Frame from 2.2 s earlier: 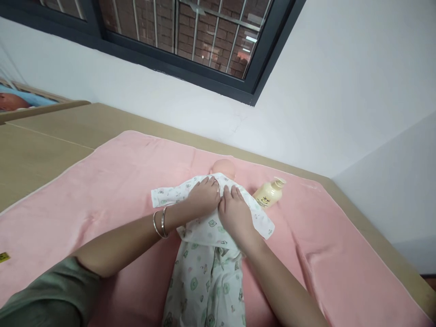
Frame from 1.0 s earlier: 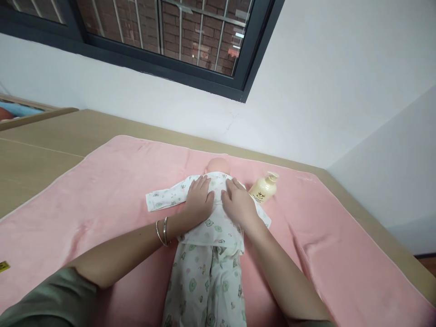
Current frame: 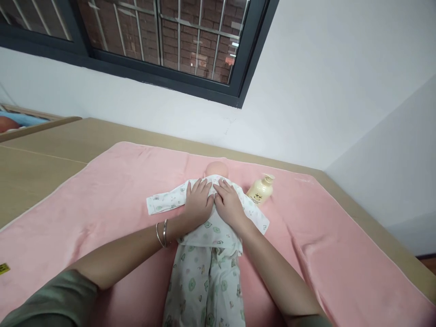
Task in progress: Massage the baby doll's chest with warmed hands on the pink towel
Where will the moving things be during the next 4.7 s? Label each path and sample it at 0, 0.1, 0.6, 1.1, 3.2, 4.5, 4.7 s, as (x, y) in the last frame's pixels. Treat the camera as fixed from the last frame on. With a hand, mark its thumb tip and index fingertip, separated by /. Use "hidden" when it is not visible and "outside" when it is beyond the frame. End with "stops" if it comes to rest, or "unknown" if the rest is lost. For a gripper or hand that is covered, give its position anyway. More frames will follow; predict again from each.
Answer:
left hand: (210, 194)/(212, 184) (211, 194)/(215, 183) (239, 161)/(251, 168) (243, 165)/(253, 173) (224, 207)/(244, 195) unknown
right hand: (217, 195)/(212, 184) (217, 195)/(212, 184) (263, 176)/(262, 164) (264, 174)/(261, 172) (211, 236)/(223, 185) (183, 292)/(205, 224) (200, 246)/(220, 201)

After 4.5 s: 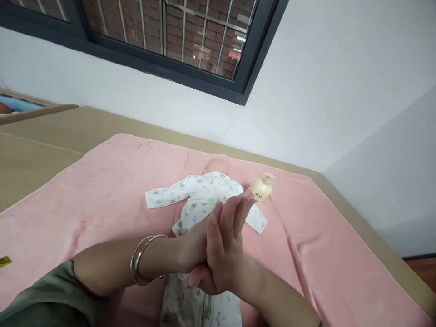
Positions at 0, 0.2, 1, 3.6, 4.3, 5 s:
right hand: (185, 288)/(210, 222) (202, 243)/(226, 199) (218, 189)/(220, 179) (220, 187)/(223, 178) (219, 188)/(222, 178) (217, 194)/(218, 183)

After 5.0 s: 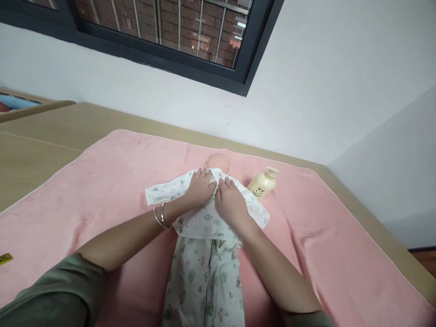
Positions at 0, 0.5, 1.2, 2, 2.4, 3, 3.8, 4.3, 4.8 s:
right hand: (218, 189)/(219, 178) (215, 190)/(218, 176) (210, 193)/(213, 178) (224, 181)/(223, 172) (224, 180)/(224, 172) (218, 186)/(216, 184) (221, 187)/(224, 176) (225, 181)/(221, 172) (219, 184)/(214, 174)

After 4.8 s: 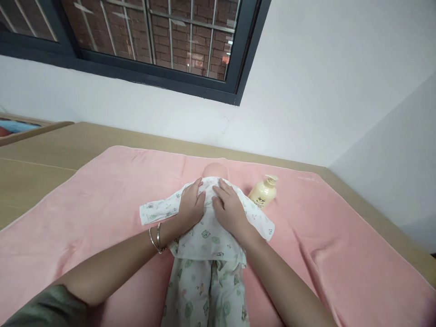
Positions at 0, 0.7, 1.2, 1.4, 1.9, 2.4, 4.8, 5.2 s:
left hand: (203, 192)/(202, 178) (208, 196)/(213, 186) (261, 181)/(262, 170) (253, 166)/(261, 170) (230, 178)/(241, 178) (223, 187)/(239, 188) (193, 202)/(229, 190) (166, 184)/(190, 169)
right hand: (216, 197)/(211, 187) (211, 207)/(206, 193) (271, 182)/(266, 163) (281, 177)/(277, 164) (252, 176)/(263, 172) (255, 174)/(259, 180) outside/(175, 263) (158, 324)/(164, 237)

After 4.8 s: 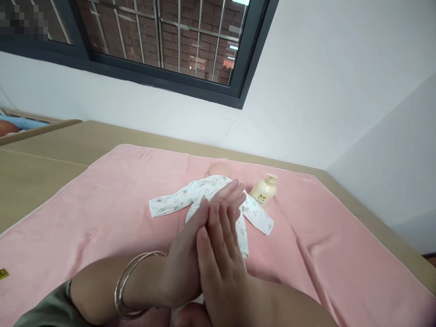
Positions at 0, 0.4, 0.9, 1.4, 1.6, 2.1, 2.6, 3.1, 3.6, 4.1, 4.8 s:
left hand: (213, 186)/(238, 181) (187, 173)/(205, 163) (207, 181)/(212, 179) (208, 187)/(214, 184) (208, 187)/(214, 183) (209, 187)/(213, 182) (216, 190)/(213, 187) (215, 191)/(217, 186) (219, 190)/(216, 188) (217, 191)/(215, 188) (217, 195)/(212, 190)
right hand: (177, 301)/(203, 227) (183, 282)/(186, 215) (210, 204)/(206, 191) (212, 200)/(207, 190) (216, 193)/(216, 182) (219, 191)/(219, 181) (223, 193)/(224, 187) (222, 196)/(222, 195) (224, 194)/(224, 192) (223, 190)/(225, 182) (223, 196)/(227, 191)

